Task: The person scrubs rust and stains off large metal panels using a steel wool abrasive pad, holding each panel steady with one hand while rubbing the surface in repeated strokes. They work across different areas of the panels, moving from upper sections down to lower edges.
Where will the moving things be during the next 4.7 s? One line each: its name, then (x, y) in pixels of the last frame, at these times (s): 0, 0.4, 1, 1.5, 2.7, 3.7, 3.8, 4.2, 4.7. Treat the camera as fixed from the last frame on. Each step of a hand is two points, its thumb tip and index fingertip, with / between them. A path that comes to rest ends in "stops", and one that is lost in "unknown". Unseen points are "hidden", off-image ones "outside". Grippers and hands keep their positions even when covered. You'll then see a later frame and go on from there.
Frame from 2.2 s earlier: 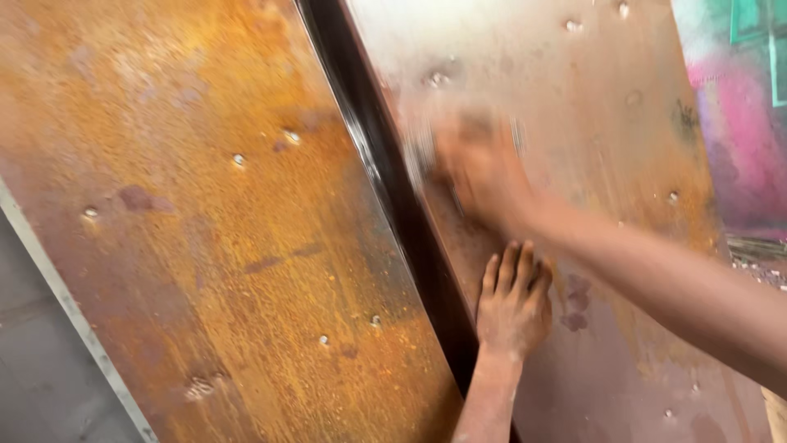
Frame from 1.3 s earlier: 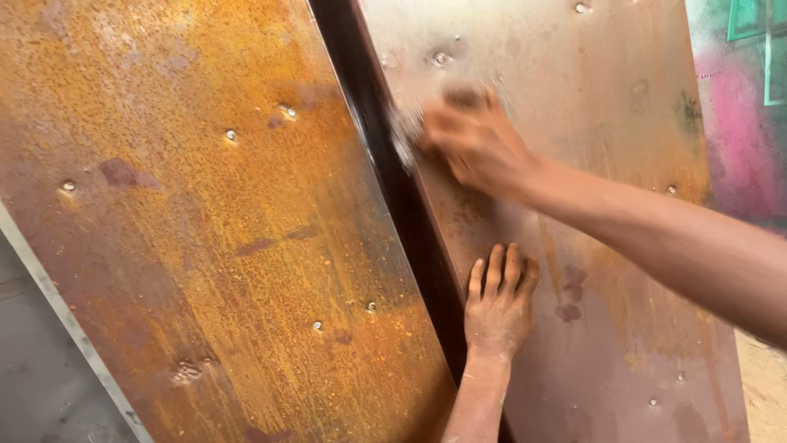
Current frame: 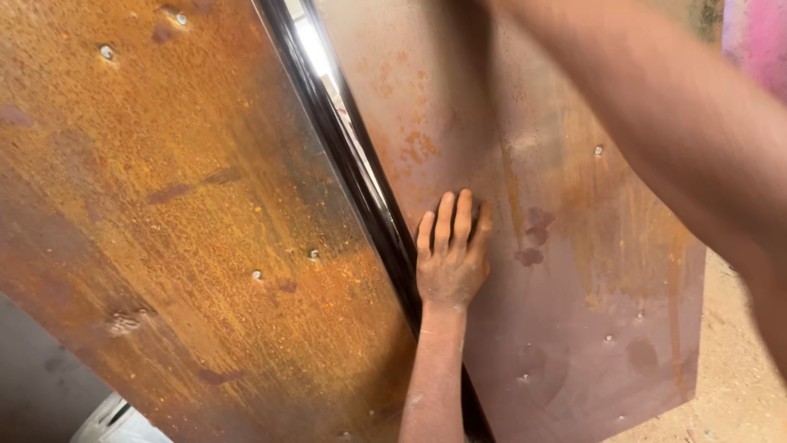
steel wool pad: hidden hidden hidden (439, 122) (457, 204) (441, 181) (439, 179) (454, 297) (392, 182)
left hand: (471, 226)/(483, 203) (469, 228)/(482, 204) (468, 228)/(480, 207) (470, 282)/(482, 264) (460, 306)/(463, 289) (475, 332)/(476, 318) (471, 342)/(465, 327) (490, 313)/(454, 298) (430, 177)/(407, 159)

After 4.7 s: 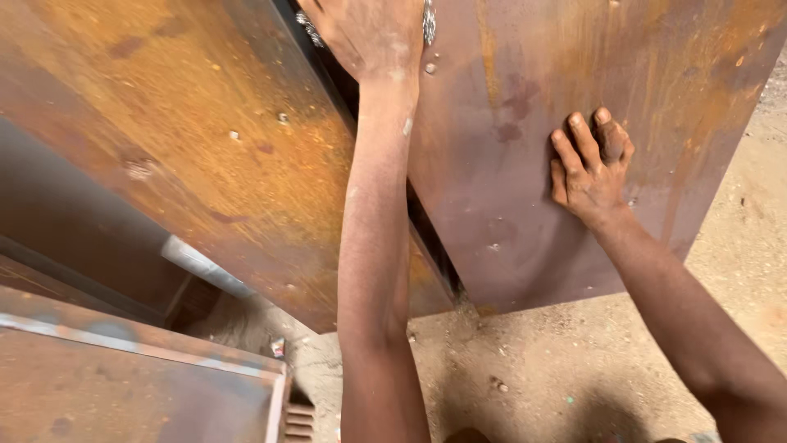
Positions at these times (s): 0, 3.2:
steel wool pad: (366, 22) (454, 43)
left hand: (413, 17)/outside (475, 81)/(464, 43)

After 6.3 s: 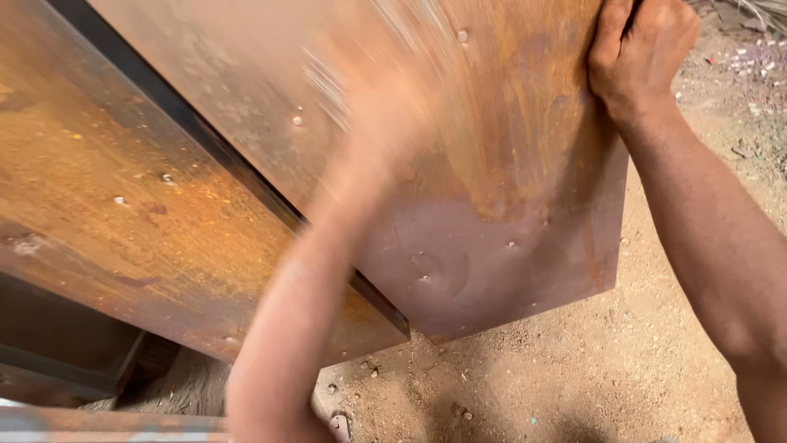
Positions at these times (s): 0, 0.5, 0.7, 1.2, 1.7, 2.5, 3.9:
steel wool pad: (369, 62) (443, 77) (465, 84) (494, 127) (521, 40) outside outside
left hand: (419, 77)/(419, 31) (474, 89)/(487, 45) (500, 134)/(496, 70) (330, 36)/outside (354, 57)/outside (357, 65)/(331, 10) (360, 66)/(336, 19)
right hand: outside outside (614, 9)/outside (473, 162)/(482, 133) (503, 84)/(518, 52) outside outside

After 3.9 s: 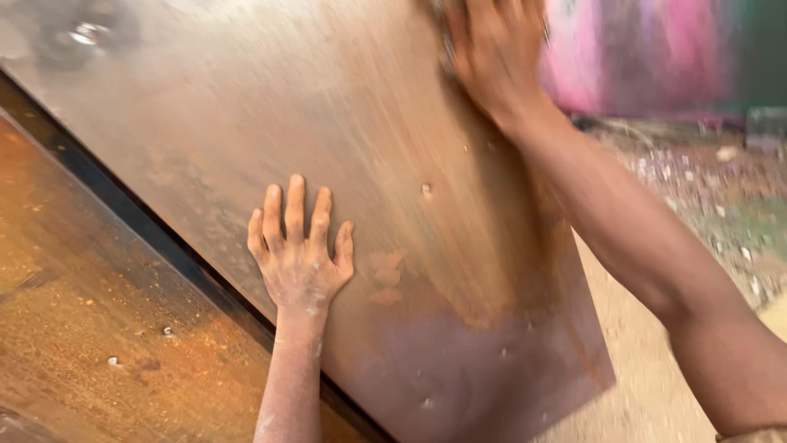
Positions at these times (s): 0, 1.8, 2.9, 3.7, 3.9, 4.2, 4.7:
steel wool pad: (480, 25) hidden outside (391, 27) (411, 77) (426, 85) (473, 94)
left hand: (345, 221)/(325, 192) (354, 213)/(335, 185) (357, 212)/(339, 187) (365, 211)/(346, 185) (363, 215)/(346, 189) stops

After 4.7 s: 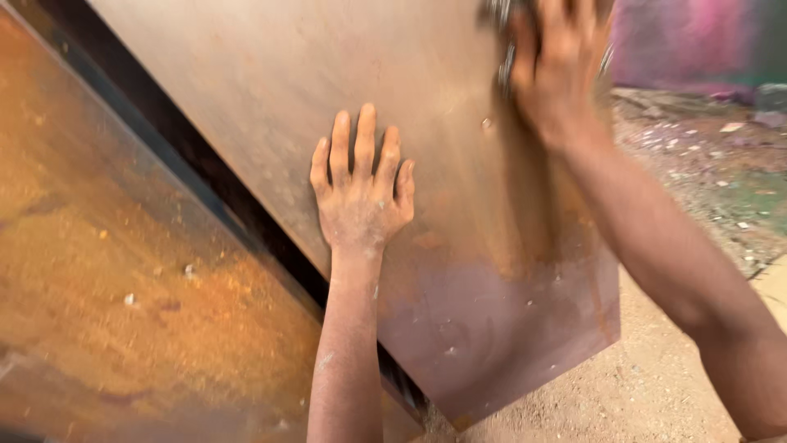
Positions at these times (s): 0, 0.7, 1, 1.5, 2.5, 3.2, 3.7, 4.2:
steel wool pad: (529, 31) (581, 231) (579, 99) (530, 170) (495, 321) (431, 153) (441, 187) (446, 184)
left hand: (404, 159)/(389, 130) (402, 162)/(386, 133) (396, 163)/(380, 136) (402, 160)/(387, 130) (416, 174)/(411, 147) (364, 189)/(384, 160) (384, 234)/(387, 218) (354, 256)/(364, 243)
right hand: (532, 86)/(540, 58) (569, 197)/(573, 164) (585, 126)/(589, 101) (519, 202)/(522, 166) (473, 288)/(473, 262) (426, 174)/(431, 154) (424, 226)/(425, 198) (443, 195)/(417, 177)

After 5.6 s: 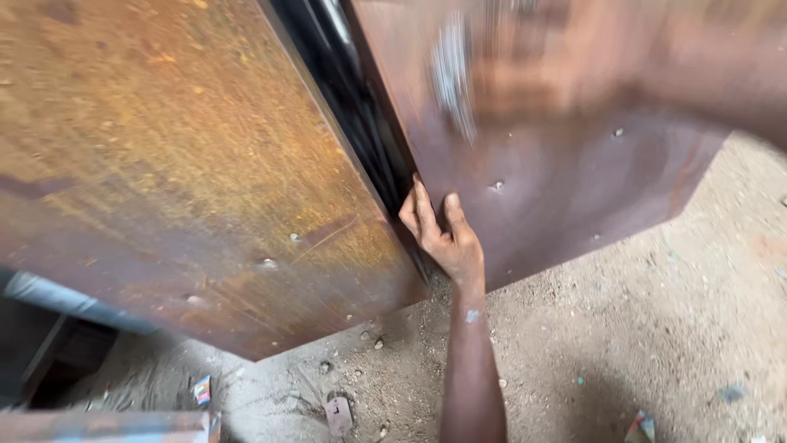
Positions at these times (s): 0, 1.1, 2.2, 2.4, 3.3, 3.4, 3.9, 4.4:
steel wool pad: (480, 64) (452, 94) (484, 186) (489, 199) (483, 234) (483, 231) (509, 245) (517, 254)
left hand: (454, 192)/(420, 176) (485, 183)/(405, 176) (408, 218)/(384, 196) (379, 198)/(378, 185) (369, 197)/(361, 184) (370, 194)/(362, 183) (373, 201)/(364, 191) (419, 208)/(407, 201)
right hand: (510, 150)/(475, 139) (485, 145)/(445, 141) (465, 166)/(423, 164) (480, 231)/(443, 229) (477, 251)/(446, 243) (473, 245)/(450, 253) (498, 256)/(462, 264) (490, 265)/(480, 244)

